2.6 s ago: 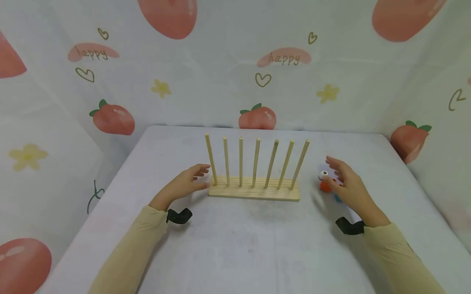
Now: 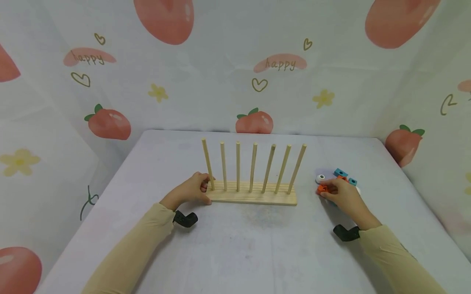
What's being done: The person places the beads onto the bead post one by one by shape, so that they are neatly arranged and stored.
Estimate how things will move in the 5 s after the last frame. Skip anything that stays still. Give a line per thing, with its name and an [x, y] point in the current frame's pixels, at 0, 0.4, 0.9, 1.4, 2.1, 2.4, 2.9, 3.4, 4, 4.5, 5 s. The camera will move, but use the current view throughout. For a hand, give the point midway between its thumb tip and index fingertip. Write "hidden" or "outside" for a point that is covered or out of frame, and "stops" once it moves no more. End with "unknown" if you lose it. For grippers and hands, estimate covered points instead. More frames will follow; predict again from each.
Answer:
orange star bead: [322, 189] [322, 178] [323, 153] [293, 132] [239, 117] [225, 127] [221, 136] [221, 139] [225, 187] stops
right hand: [320, 191] [321, 180] [324, 152] [295, 130] [238, 115] [223, 124] [218, 135] [217, 138] [219, 136] [242, 129] [291, 141]

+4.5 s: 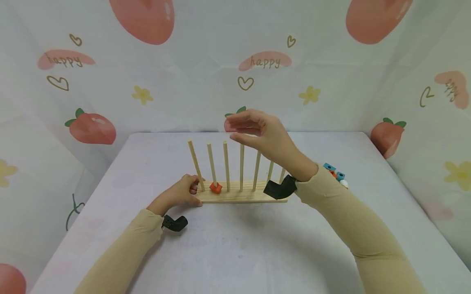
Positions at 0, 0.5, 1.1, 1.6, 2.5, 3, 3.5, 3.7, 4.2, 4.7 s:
orange star bead: [341, 192] [341, 192] [341, 192] [341, 192] [339, 191] [340, 191] [340, 190] [337, 184] [322, 178] [307, 172]
right hand: [227, 129] [277, 139] [318, 159] [337, 178] [340, 191] [340, 193] [339, 191] [337, 186] [322, 180] [308, 172]

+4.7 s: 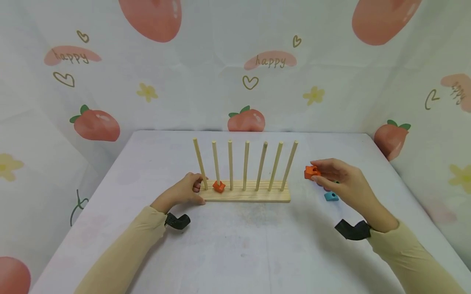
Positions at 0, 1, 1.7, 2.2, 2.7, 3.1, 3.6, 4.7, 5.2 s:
orange star bead: [312, 172] [259, 134] [214, 132] [210, 136] [211, 139] [218, 181] stops
right hand: [312, 172] [259, 134] [211, 131] [207, 135] [208, 137] [208, 138] [208, 137] [269, 120] [311, 131]

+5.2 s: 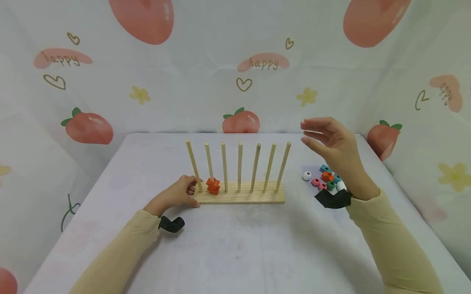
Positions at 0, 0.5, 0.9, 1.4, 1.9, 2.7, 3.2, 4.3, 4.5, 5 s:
orange star bead: [327, 176] [327, 176] [327, 176] [327, 176] [327, 177] [326, 175] [327, 169] [316, 152] [309, 149] [277, 140]
right hand: [304, 132] [322, 149] [328, 162] [329, 168] [327, 174] [326, 175] [327, 168] [319, 151] [313, 149] [280, 140]

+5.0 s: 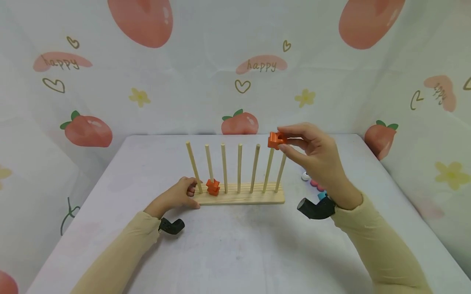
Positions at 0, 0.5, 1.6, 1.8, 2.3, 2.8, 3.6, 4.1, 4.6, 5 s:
orange star bead: [276, 140] [231, 135] [204, 140] [205, 142] [212, 179] stops
right hand: [279, 140] [232, 135] [201, 138] [202, 140] [203, 138] [222, 131] [295, 129] [323, 149] [325, 181] [323, 193]

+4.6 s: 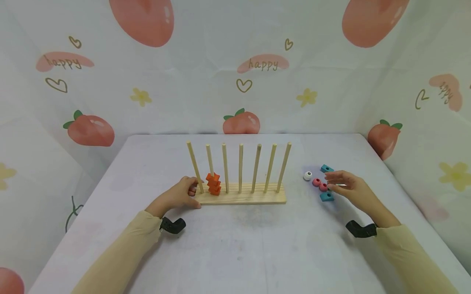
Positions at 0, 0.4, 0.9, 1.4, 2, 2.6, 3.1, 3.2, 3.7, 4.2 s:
blue block bead: [327, 197] [326, 196] [326, 197] [325, 192] [317, 176] [298, 161] [278, 150] [273, 149] [244, 135] [231, 135]
right hand: [327, 181] [325, 194] [324, 199] [322, 193] [315, 178] [298, 164] [277, 153] [272, 150] [243, 138] [227, 136]

